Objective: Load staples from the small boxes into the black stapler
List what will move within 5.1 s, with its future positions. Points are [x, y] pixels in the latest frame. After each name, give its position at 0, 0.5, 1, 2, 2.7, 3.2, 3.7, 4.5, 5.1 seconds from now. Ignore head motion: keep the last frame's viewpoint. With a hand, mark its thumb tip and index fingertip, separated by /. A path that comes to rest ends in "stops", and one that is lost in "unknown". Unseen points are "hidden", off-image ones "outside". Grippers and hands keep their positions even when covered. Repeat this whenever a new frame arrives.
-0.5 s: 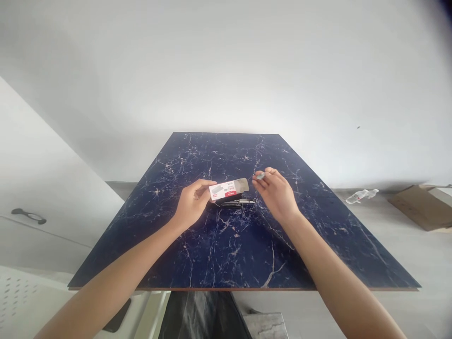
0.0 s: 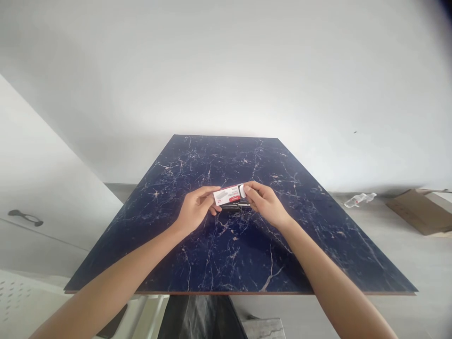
red and white staple box: [230, 195] [230, 199] [251, 224] [239, 218] [228, 219] stops
strip of metal staples: hidden hidden hidden [253, 188] [247, 198] [246, 202] [243, 203] [242, 204] [247, 204]
left hand: [217, 195]/[221, 190] [218, 198]/[226, 191] [231, 214]/[234, 211] [228, 213]/[235, 211] [218, 201]/[221, 200] [221, 204]/[223, 203] [222, 205]/[225, 205] [221, 207]/[225, 206] [212, 201]/[218, 192]
right hand: [244, 187]/[239, 192] [242, 194]/[242, 199] [263, 185]/[257, 180] [250, 192]/[250, 182] [245, 204]/[242, 194] [244, 205]/[239, 196] [242, 204]/[239, 197] [247, 205]/[244, 201] [261, 202]/[258, 201]

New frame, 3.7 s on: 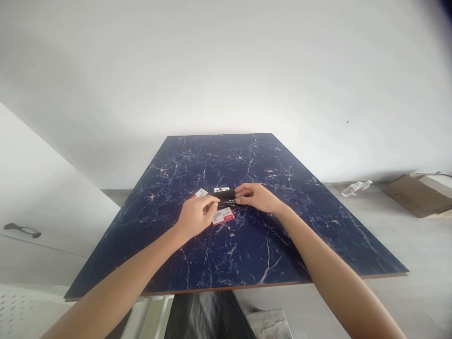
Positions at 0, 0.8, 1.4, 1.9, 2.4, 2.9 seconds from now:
left hand: [217, 204]/[220, 203] [216, 205]/[220, 204] [206, 200]/[213, 191] [209, 207]/[212, 189] [213, 208]/[213, 192] [199, 207]/[207, 192]
right hand: [237, 201]/[234, 194] [242, 201]/[239, 198] [256, 197]/[253, 197] [249, 200]/[250, 199] [239, 199]/[242, 199] [247, 215]/[248, 210]

